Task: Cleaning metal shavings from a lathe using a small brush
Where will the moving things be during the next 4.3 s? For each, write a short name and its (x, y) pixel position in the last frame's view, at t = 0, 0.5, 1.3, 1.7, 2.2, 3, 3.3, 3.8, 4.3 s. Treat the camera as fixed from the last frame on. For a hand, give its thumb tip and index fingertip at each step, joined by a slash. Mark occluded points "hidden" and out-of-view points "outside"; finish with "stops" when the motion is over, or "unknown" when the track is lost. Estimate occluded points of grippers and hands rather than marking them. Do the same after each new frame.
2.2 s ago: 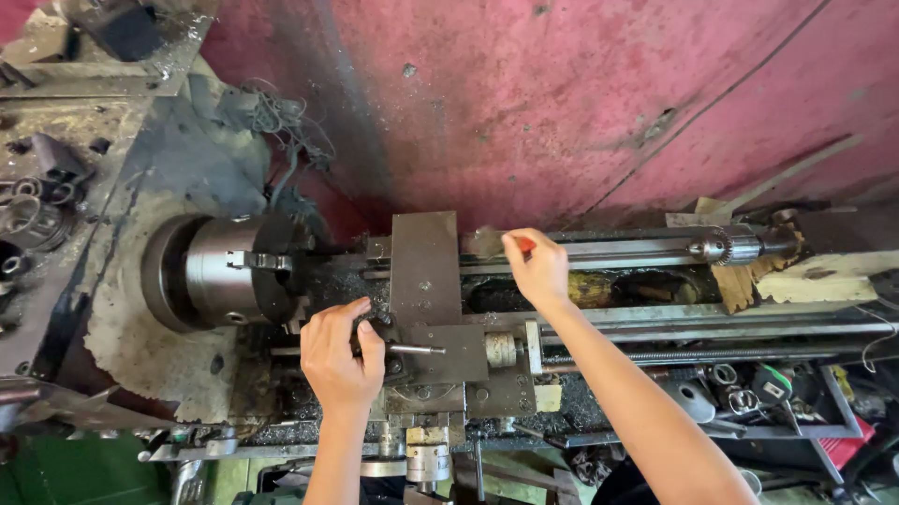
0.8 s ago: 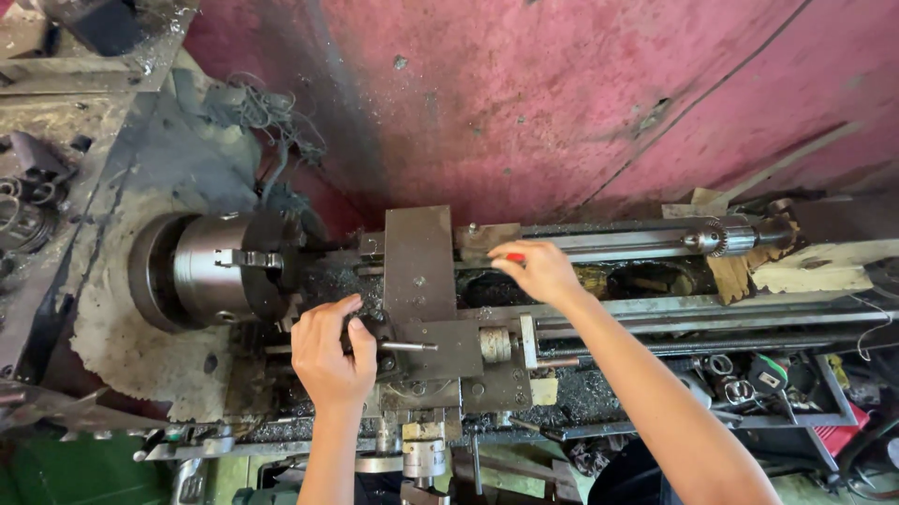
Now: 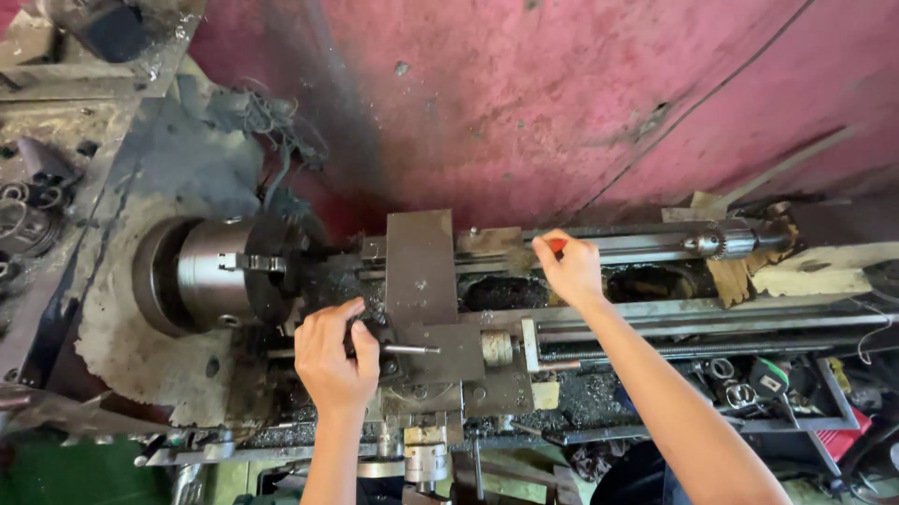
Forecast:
small red-handled brush: (539, 251) (590, 230) (579, 235) (573, 233) (592, 235) (556, 291) (558, 299) (592, 339) (600, 350)
right hand: (536, 243)/(540, 250) (590, 221)/(595, 227) (583, 224)/(579, 231) (571, 231)/(572, 229) (591, 229)/(597, 231) (547, 286)/(557, 292) (546, 294)/(549, 305) (588, 328)/(588, 344) (607, 345)/(597, 347)

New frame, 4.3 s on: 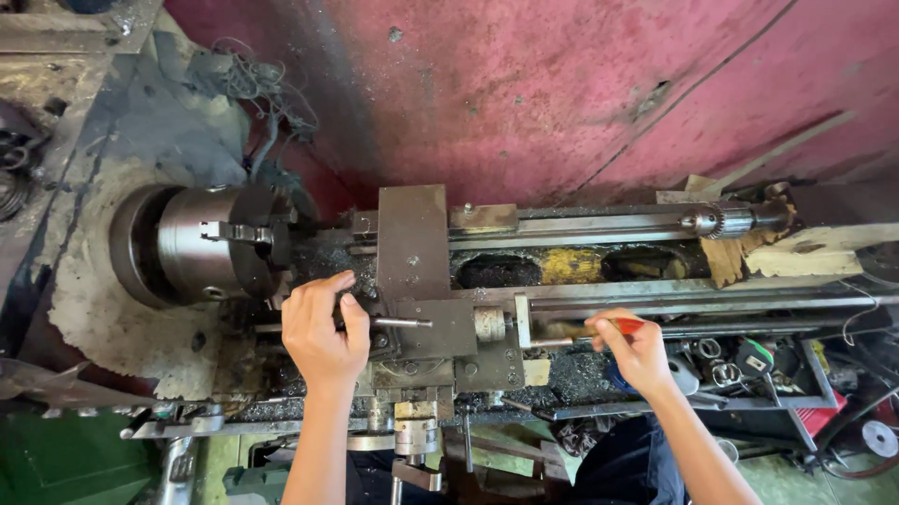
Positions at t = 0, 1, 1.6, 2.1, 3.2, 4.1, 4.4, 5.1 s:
small red-handled brush: (594, 328) (590, 321) (582, 323) (597, 318) (579, 364) (544, 378) (508, 382) (525, 377)
right hand: (601, 323)/(591, 325) (590, 319)/(578, 320) (578, 326)/(572, 327) (599, 316)/(593, 312) (571, 373)/(567, 356) (544, 390)/(538, 372) (499, 388)/(494, 372) (515, 390)/(518, 385)

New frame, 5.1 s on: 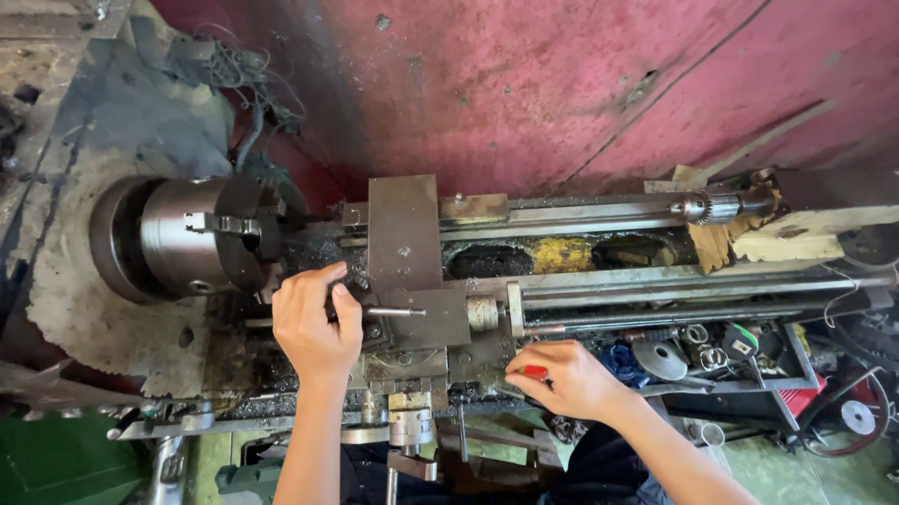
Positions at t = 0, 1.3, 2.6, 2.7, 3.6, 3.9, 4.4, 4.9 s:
small red-handled brush: (518, 368) (529, 367) (536, 363) (533, 358) (525, 363) (524, 359) (503, 366) (512, 372)
right hand: (509, 380)/(511, 375) (520, 375)/(518, 355) (530, 374)/(532, 367) (530, 370)/(527, 359) (519, 376)/(523, 363) (519, 369)/(518, 355) (495, 371)/(492, 355) (506, 382)/(505, 364)

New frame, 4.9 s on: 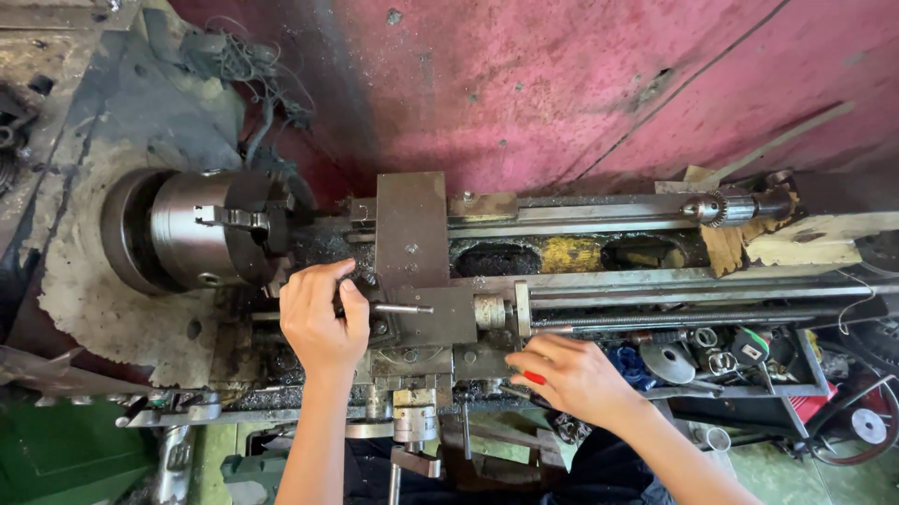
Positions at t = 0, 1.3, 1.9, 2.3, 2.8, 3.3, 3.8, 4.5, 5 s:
small red-handled brush: (518, 370) (560, 357) (537, 365) (524, 379) (548, 368) (532, 375) (524, 381) (538, 362) (525, 346)
right hand: (512, 380)/(511, 361) (561, 354)/(557, 353) (544, 365)/(539, 360) (519, 379)/(525, 380) (558, 376)/(552, 364) (524, 374)/(525, 367) (513, 386)/(513, 371) (540, 364)/(533, 355) (530, 355)/(521, 340)

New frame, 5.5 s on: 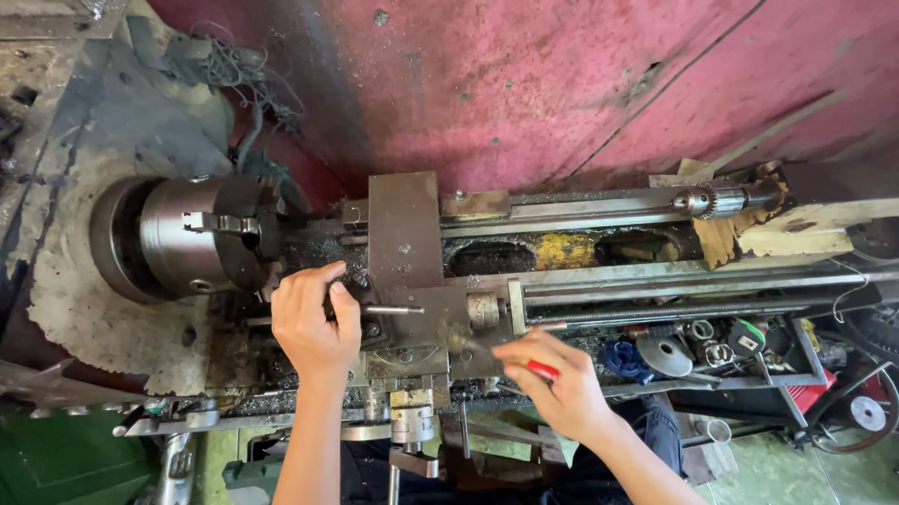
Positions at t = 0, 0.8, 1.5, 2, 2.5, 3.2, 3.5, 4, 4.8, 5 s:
small red-handled brush: (508, 359) (490, 386) (507, 356) (455, 390) (440, 402) (472, 395) (479, 389) (444, 403) stops
right hand: (509, 367)/(498, 351) (494, 397)/(485, 385) (511, 370)/(505, 356) (455, 408)/(455, 394) (435, 400)/(441, 405) (462, 398)/(468, 388) (477, 381)/(478, 379) (439, 423)/(442, 403) (434, 399)/(436, 389) (435, 403)/(436, 394)

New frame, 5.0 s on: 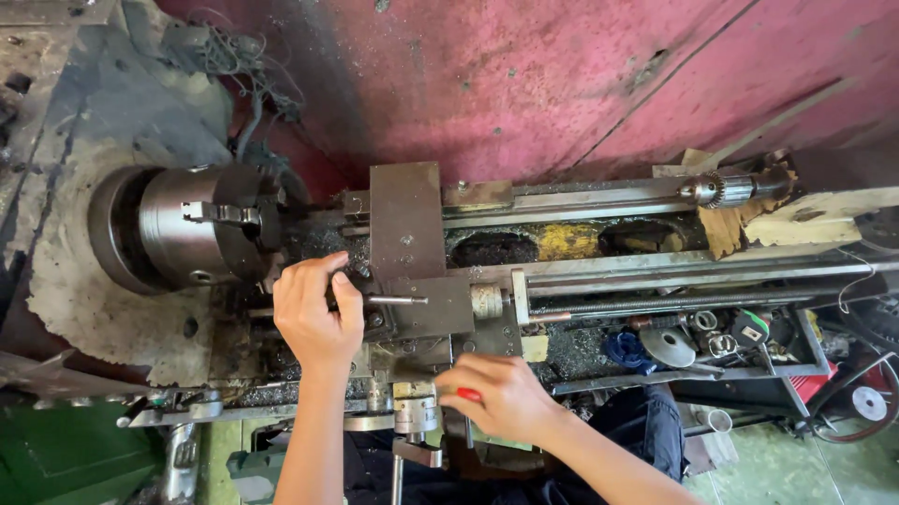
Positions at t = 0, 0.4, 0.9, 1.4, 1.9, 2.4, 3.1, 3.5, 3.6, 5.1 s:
small red-handled brush: (447, 389) (468, 385) (491, 378) (478, 393) (497, 365) (507, 354) (505, 369) (519, 353) (516, 361) (545, 377)
right hand: (440, 396)/(440, 386) (465, 391)/(464, 386) (488, 379)/(482, 376) (475, 395)/(474, 388) (494, 370)/(492, 361) (506, 357)/(507, 348) (499, 373)/(498, 361) (521, 359)/(517, 346) (511, 368)/(508, 354) (548, 375)/(543, 370)

